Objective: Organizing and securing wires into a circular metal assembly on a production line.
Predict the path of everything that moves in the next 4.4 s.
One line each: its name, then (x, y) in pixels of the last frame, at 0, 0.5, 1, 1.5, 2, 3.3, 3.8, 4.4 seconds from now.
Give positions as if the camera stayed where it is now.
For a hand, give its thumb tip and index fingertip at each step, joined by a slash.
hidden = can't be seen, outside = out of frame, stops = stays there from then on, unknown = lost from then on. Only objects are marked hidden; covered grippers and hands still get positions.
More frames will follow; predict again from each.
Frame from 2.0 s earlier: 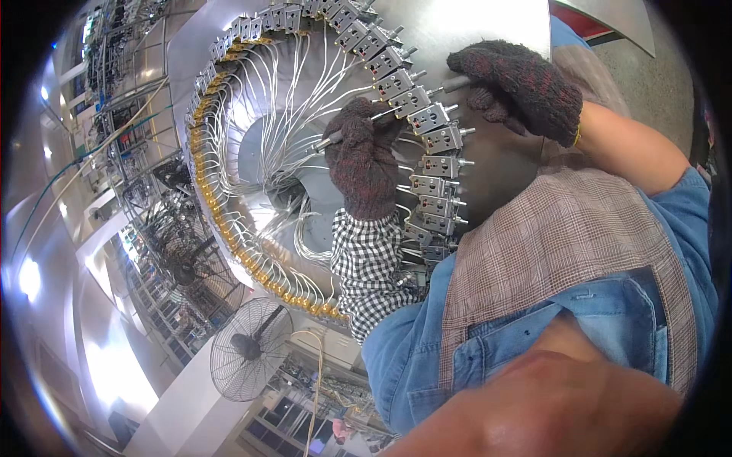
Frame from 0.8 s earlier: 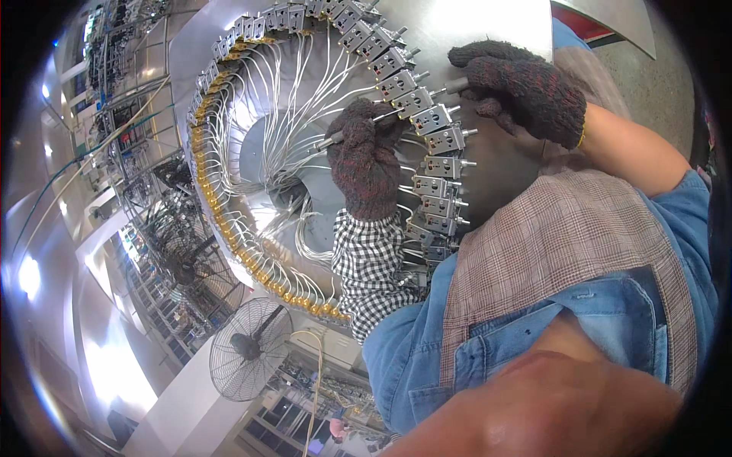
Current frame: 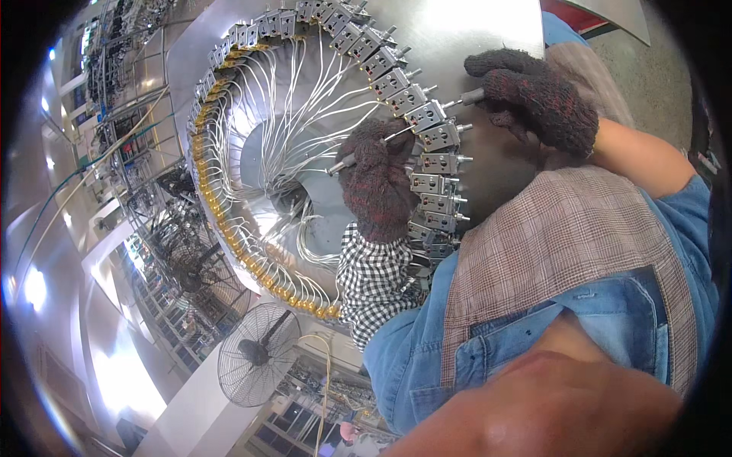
slim metal screwdriver: (365, 152) (362, 150) (360, 147) (360, 147) (359, 146) (355, 142) stops
gray metal socket tool: (474, 96) (461, 101) (463, 99) (464, 98) (462, 100) (463, 92) stops
left hand: (368, 140)/(379, 123) (360, 137)/(377, 127) (360, 135)/(374, 124) (361, 138)/(371, 121) (360, 136)/(370, 119) (350, 130)/(372, 116) (361, 130)/(368, 114) (358, 132)/(364, 115)
right hand: (493, 80)/(472, 69) (482, 89)/(458, 75) (483, 85)/(462, 72) (485, 84)/(461, 73) (484, 94)/(465, 68) (474, 72)/(457, 69) (473, 68)/(456, 67) (468, 64)/(459, 73)

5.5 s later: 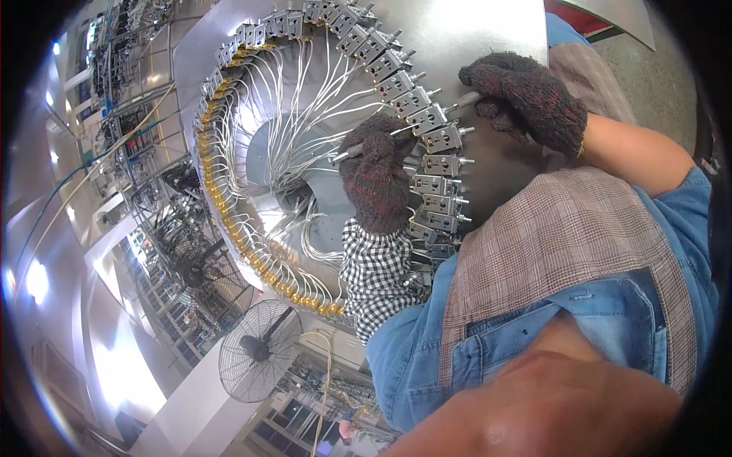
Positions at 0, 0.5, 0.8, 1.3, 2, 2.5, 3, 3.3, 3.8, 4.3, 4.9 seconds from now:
slim metal screwdriver: (371, 144) (367, 141) (364, 141) (362, 139) (344, 127) (318, 126) (331, 126) (336, 112) (340, 109) (337, 108) (345, 105)
gray metal socket tool: (471, 98) (469, 97) (469, 99) (471, 94) (388, 69) (336, 63) (394, 46) (420, 33) (415, 38) (410, 33) (418, 34)
left hand: (384, 134)/(385, 117) (365, 134)/(381, 119) (365, 136)/(378, 121) (360, 136)/(374, 119) (339, 120)/(356, 110) (307, 123)/(323, 109) (329, 117)/(336, 105) (334, 106)/(349, 82) (335, 99)/(345, 80) (334, 91)/(349, 73) (363, 87)/(359, 77)
right hand: (479, 75)/(468, 78) (484, 75)/(467, 73) (479, 79)/(467, 75) (492, 79)/(471, 73) (407, 53)/(390, 57) (350, 59)/(343, 64) (392, 24)/(400, 35) (427, 14)/(418, 16) (422, 16)/(413, 16) (421, 23)/outside (411, 8)/(410, 16)

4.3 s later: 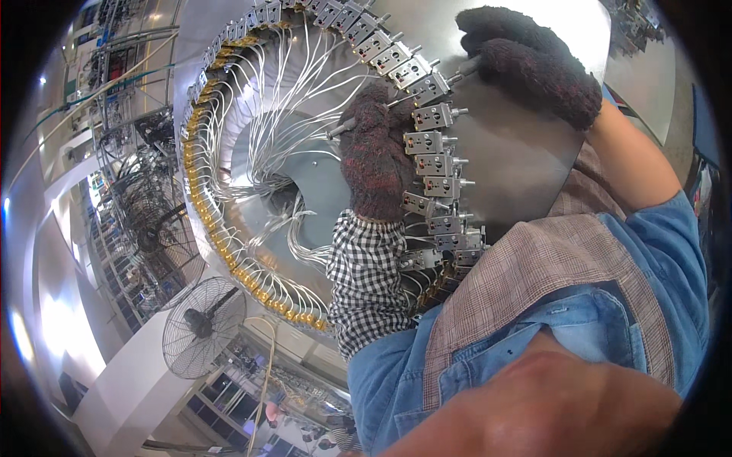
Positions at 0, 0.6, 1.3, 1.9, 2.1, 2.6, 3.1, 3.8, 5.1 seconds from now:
gray metal socket tool: (472, 65) (475, 66) (476, 65) (476, 65) (476, 62) (483, 61) (499, 90) (492, 93) (491, 92)
left hand: (372, 98)/(391, 80) (401, 102)/(396, 87) (380, 98)/(393, 76) (381, 95)/(395, 82) (390, 102)/(397, 80) (374, 98)/(389, 80) (376, 109)/(391, 93) (375, 110)/(399, 94) (383, 105)/(402, 87)
right hand: (489, 60)/(466, 21) (481, 38)/(473, 43) (492, 39)/(472, 28) (482, 36)/(467, 32) (486, 34)/(470, 35) (498, 47)/(477, 22) (527, 80)/(509, 56) (519, 89)/(501, 67) (513, 86)/(498, 57)

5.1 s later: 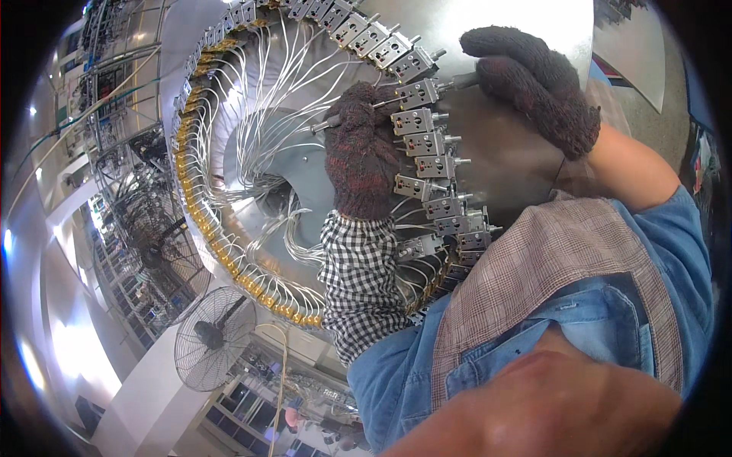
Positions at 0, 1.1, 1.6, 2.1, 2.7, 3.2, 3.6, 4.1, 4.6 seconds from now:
slim metal screwdriver: (353, 114) (348, 102) (355, 99) (351, 99) (352, 109) (353, 112) (343, 117) stops
gray metal socket tool: (470, 79) (473, 67) (478, 62) (473, 67) (488, 81) (478, 89) (469, 91) (464, 92) (463, 93)
left hand: (358, 105)/(376, 84) (342, 89)/(368, 75) (357, 86)/(379, 71) (350, 83)/(381, 70) (347, 101)/(359, 83) (350, 109)/(367, 85) (345, 110)/(356, 92) (349, 107)/(360, 95) (351, 108)/(359, 97)
right hand: (493, 69)/(474, 41) (507, 58)/(480, 29) (505, 77)/(481, 49) (506, 52)/(482, 27) (513, 75)/(496, 52) (504, 95)/(486, 61) (497, 91)/(479, 60) (483, 89)/(467, 65) (487, 81)/(467, 61)

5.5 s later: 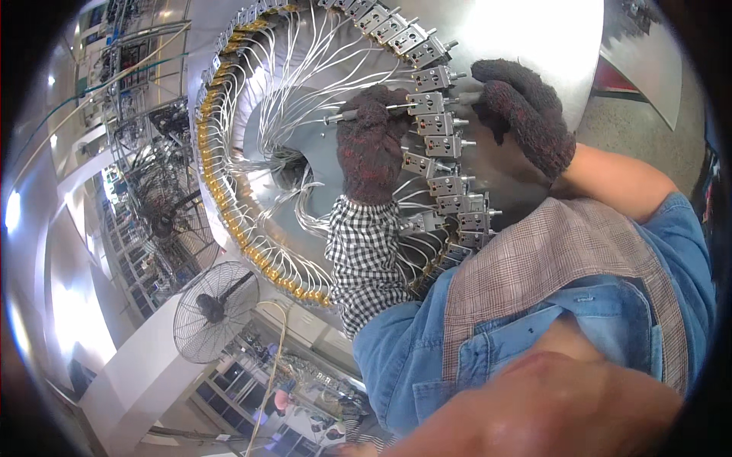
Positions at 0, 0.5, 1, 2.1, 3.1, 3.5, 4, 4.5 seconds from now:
slim metal screwdriver: (367, 112) (366, 111) (365, 109) (366, 110) (365, 107) (367, 110) (379, 128) (377, 126)
gray metal socket tool: (471, 98) (472, 96) (473, 97) (478, 102) (474, 93) (484, 95) (488, 117) (487, 120)
left hand: (382, 100)/(392, 95) (372, 99)/(385, 93) (371, 104)/(386, 89) (366, 102)/(382, 88) (370, 97)/(382, 86) (366, 104)/(378, 90) (401, 132)/(390, 108) (403, 126)/(399, 107)
right hand: (494, 89)/(478, 74) (492, 79)/(477, 72) (493, 91)/(483, 71) (498, 98)/(487, 78) (500, 80)/(481, 68) (504, 93)/(494, 66) (511, 114)/(502, 86) (513, 127)/(504, 93)

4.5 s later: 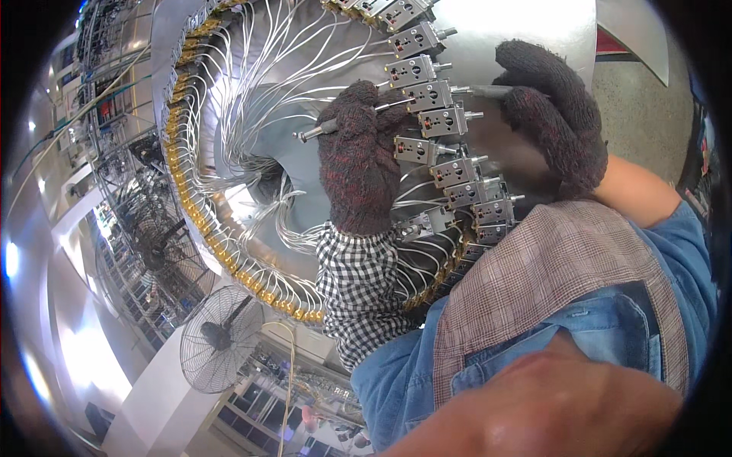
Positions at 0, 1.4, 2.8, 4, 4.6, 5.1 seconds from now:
slim metal screwdriver: (352, 119) (353, 119) (366, 137) (369, 130) stops
gray metal socket tool: (492, 91) (490, 86) (501, 109) stops
left hand: (385, 114)/(377, 92) (347, 112)/(364, 89) (383, 133)/(399, 114) (383, 125)/(397, 111) (398, 130)/(404, 113) (386, 126)/(399, 106)
right hand: (525, 97)/(507, 56) (517, 91)/(500, 53) (531, 128)/(529, 92) (533, 103)/(513, 73) (536, 116)/(524, 77) (531, 111)/(514, 78)

